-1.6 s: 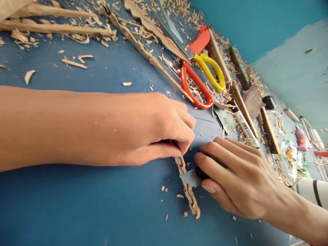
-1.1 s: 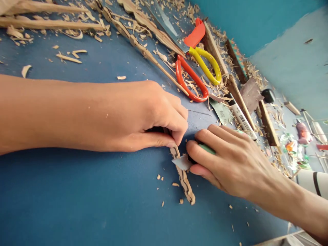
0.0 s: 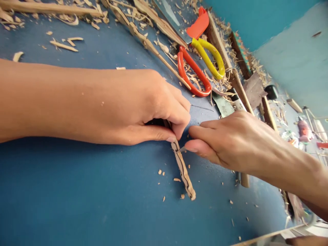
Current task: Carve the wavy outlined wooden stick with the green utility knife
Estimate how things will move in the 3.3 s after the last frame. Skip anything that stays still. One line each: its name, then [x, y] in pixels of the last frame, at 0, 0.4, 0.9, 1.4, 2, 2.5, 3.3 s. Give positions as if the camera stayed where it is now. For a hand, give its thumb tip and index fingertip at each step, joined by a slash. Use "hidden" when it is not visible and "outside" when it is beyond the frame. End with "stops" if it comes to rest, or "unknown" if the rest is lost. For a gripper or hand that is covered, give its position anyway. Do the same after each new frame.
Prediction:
wavy black-outlined wooden stick: [176, 148] [175, 146] [176, 147] [175, 147] [176, 147] [185, 154] hidden
green utility knife: [189, 147] [187, 147] [209, 151] [206, 150] [210, 146] [234, 182] hidden
left hand: [181, 129]/[172, 145] [177, 130]/[166, 145] [178, 132]/[171, 145] [181, 131]/[170, 145] [173, 133]/[172, 144] [198, 139]/[175, 141] unknown
right hand: [185, 147]/[201, 144] [185, 146]/[197, 144] [196, 168]/[201, 155] [187, 171]/[200, 159] [185, 164]/[193, 143] [206, 178]/[208, 173] unknown

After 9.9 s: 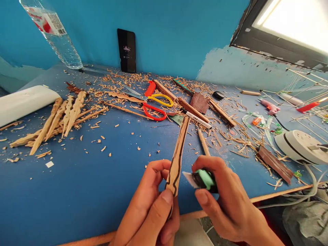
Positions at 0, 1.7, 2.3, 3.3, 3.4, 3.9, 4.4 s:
wavy black-outlined wooden stick: [176, 167] hidden [139, 157] [142, 161] [144, 163] [142, 160] [142, 159]
green utility knife: [204, 180] [161, 150] [146, 150] [148, 157] [149, 161] [145, 153] [151, 164]
right hand: [195, 188]/[191, 171] [150, 150]/[168, 157] [139, 145]/[159, 149] [140, 152]/[161, 150] [141, 155]/[162, 151] [139, 147]/[159, 150] [142, 156]/[164, 154]

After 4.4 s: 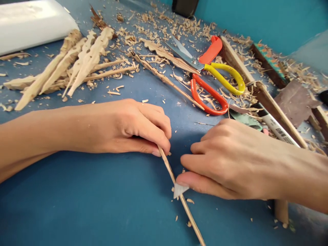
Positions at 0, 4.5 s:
wavy black-outlined wooden stick: [172, 175] [226, 97]
left hand: [160, 147]/[166, 161] [186, 134]/[168, 143]

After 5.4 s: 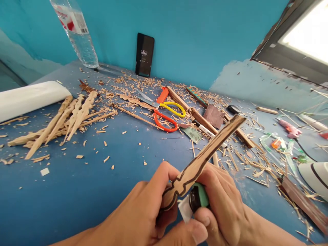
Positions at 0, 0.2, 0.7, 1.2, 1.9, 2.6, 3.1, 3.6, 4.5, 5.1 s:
wavy black-outlined wooden stick: [200, 163] [201, 163] [201, 162] [177, 157] [170, 151] [182, 158] [176, 161] [169, 152] [167, 143] [154, 167]
green utility knife: [198, 197] [197, 198] [195, 199] [185, 181] [198, 167] [185, 188] [183, 185] [183, 173] [201, 182] [167, 156]
left hand: [207, 225]/[188, 196] [207, 228]/[187, 198] [199, 218]/[188, 194] [188, 204]/[178, 196] [171, 168]/[172, 185] [204, 200]/[180, 194] [187, 195]/[174, 199] [178, 170]/[169, 180] [152, 139]/[155, 100] [152, 149]/[159, 162]
right hand: [194, 220]/[186, 192] [193, 222]/[184, 192] [193, 224]/[184, 196] [179, 193]/[177, 176] [189, 174]/[187, 165] [183, 198]/[179, 190] [179, 191]/[176, 185] [178, 181]/[178, 171] [181, 177]/[184, 183] [167, 155]/[175, 162]

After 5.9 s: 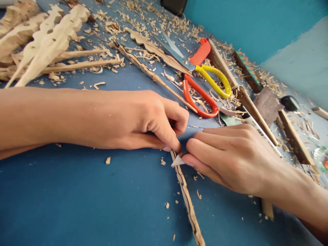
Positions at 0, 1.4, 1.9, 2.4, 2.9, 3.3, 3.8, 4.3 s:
green utility knife: [183, 159] [217, 177] [200, 180] [213, 168] [202, 166] [188, 163] [188, 166] [209, 162]
left hand: [182, 144]/[179, 168] [182, 145]/[166, 161] [190, 160]/[186, 148] [184, 150]/[163, 161] [176, 144]/[168, 161] [182, 147]/[166, 160] [182, 145]/[183, 165] [182, 150]/[186, 165]
right hand: [183, 157]/[204, 165] [202, 173]/[201, 174] [197, 169]/[202, 178] [217, 169]/[191, 162] [200, 168]/[215, 168] [184, 163]/[201, 159] [184, 160]/[206, 158] [203, 174]/[216, 164]

